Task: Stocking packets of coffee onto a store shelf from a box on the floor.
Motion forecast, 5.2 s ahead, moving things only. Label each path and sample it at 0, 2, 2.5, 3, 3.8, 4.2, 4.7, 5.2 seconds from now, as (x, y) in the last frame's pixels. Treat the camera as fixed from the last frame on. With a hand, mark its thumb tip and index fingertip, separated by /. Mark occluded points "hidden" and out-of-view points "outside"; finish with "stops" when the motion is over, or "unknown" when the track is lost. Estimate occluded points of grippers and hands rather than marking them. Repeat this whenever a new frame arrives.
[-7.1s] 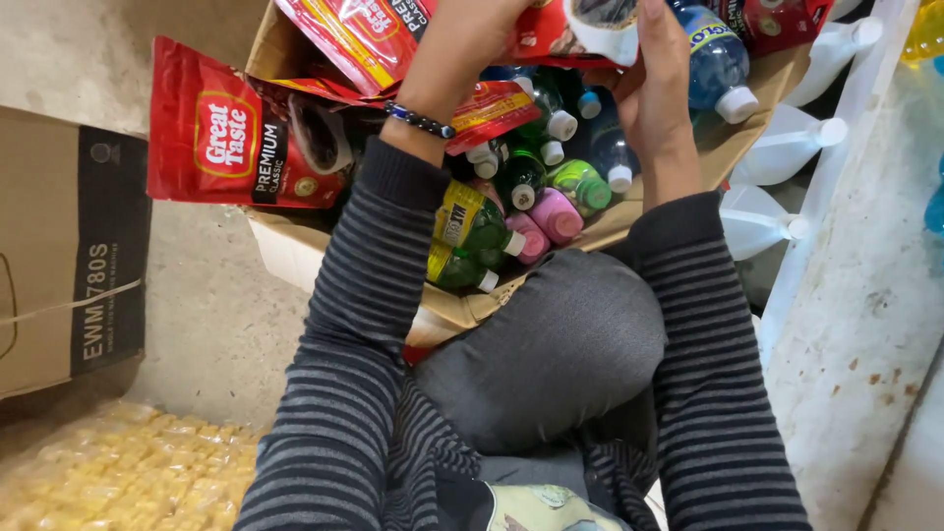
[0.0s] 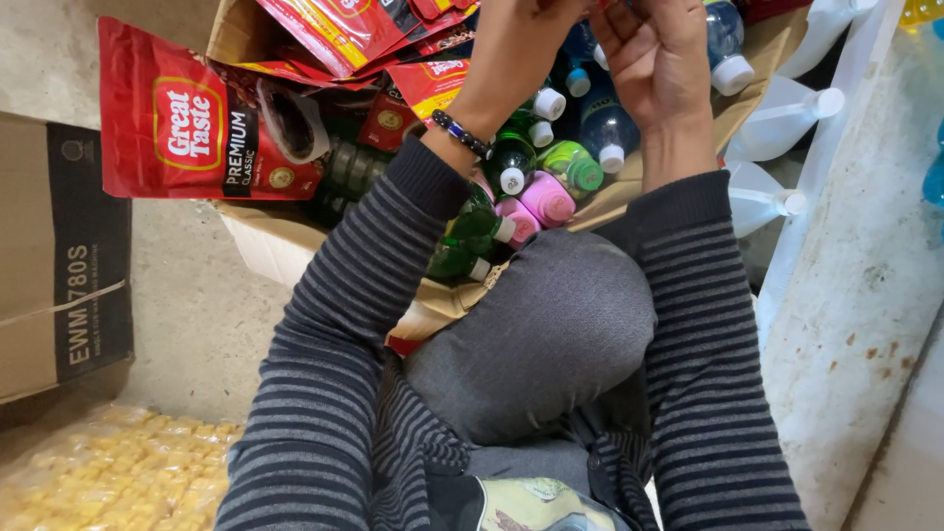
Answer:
right hand: outside outside outside outside outside/(618, 2) stops

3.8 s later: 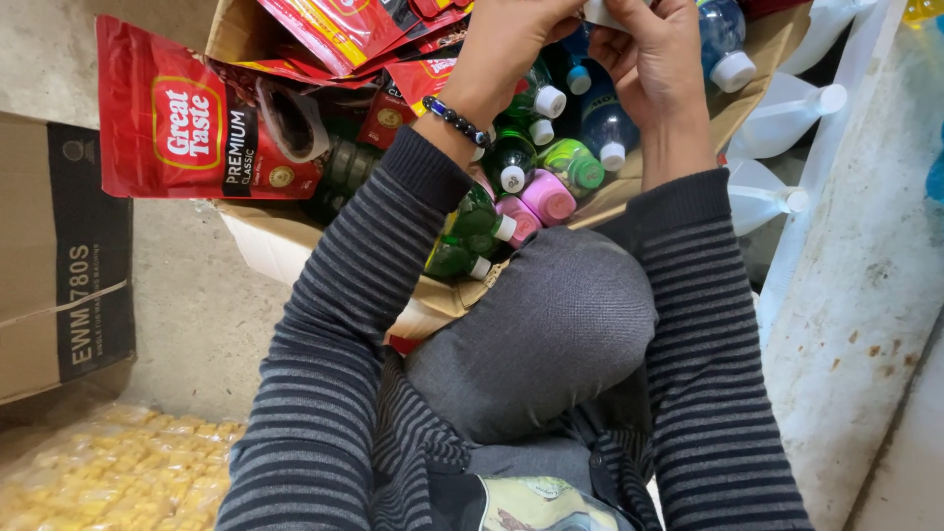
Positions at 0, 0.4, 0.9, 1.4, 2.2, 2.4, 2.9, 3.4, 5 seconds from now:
left hand: outside outside outside outside outside outside outside outside outside/(547, 4)
right hand: outside outside outside outside outside outside outside (609, 2)/outside outside

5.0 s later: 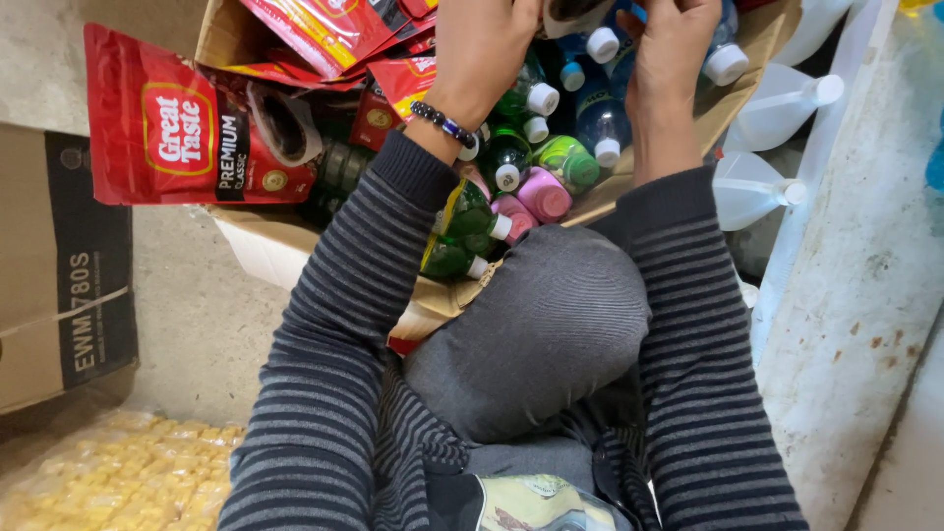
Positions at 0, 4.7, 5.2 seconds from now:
red Great Taste coffee packet: (578, 12) outside outside

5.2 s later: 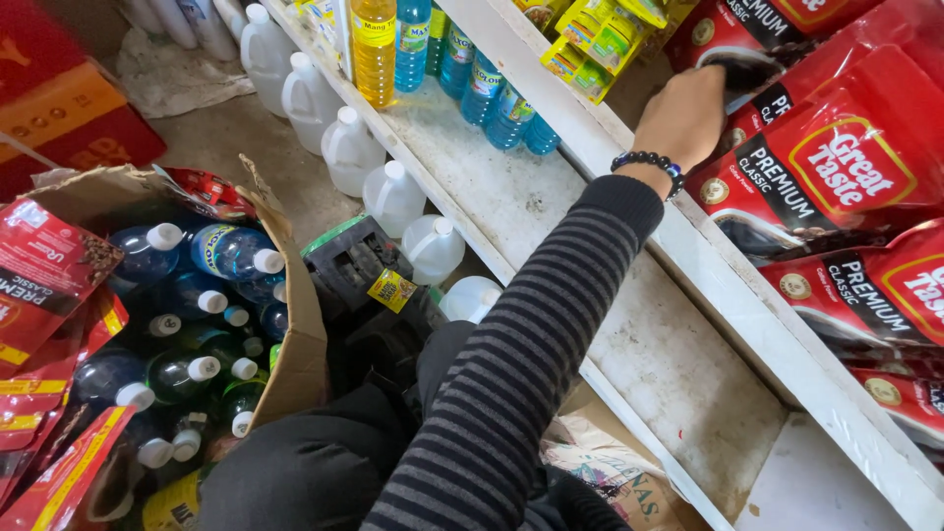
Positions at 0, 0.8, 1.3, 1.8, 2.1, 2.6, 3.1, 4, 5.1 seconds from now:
red Great Taste coffee packet: hidden outside outside (16, 507) outside (85, 334) (54, 349) (74, 336) (84, 339)
left hand: (708, 89)/(715, 82) (317, 338)/(312, 306) (167, 432)/(145, 414) (43, 509)/(18, 500) outside (141, 343)/(133, 327) (107, 351)/(114, 330) (141, 346)/(120, 330) (130, 344)/(130, 327)

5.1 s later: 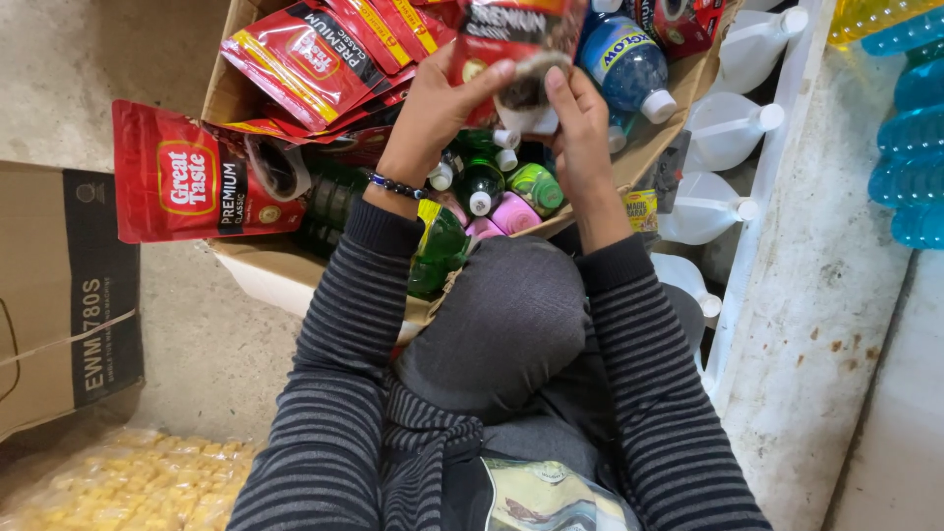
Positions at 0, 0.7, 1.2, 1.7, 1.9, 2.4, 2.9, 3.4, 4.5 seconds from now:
left hand: (506, 69)/(507, 52) (505, 61)/(508, 51) (493, 48)/(500, 39) (521, 88)/(504, 57) (515, 79)/(497, 53) (513, 84)/(494, 46) (514, 81)/(490, 25) (472, 23)/(476, 9) outside/(431, 22)
right hand: (550, 76)/(534, 63) (537, 86)/(536, 64) (535, 90)/(532, 69) (557, 70)/(547, 54) (538, 81)/(530, 66) (531, 88)/(533, 66) (545, 74)/(542, 54) (599, 62)/(588, 53) (588, 59)/(576, 56)

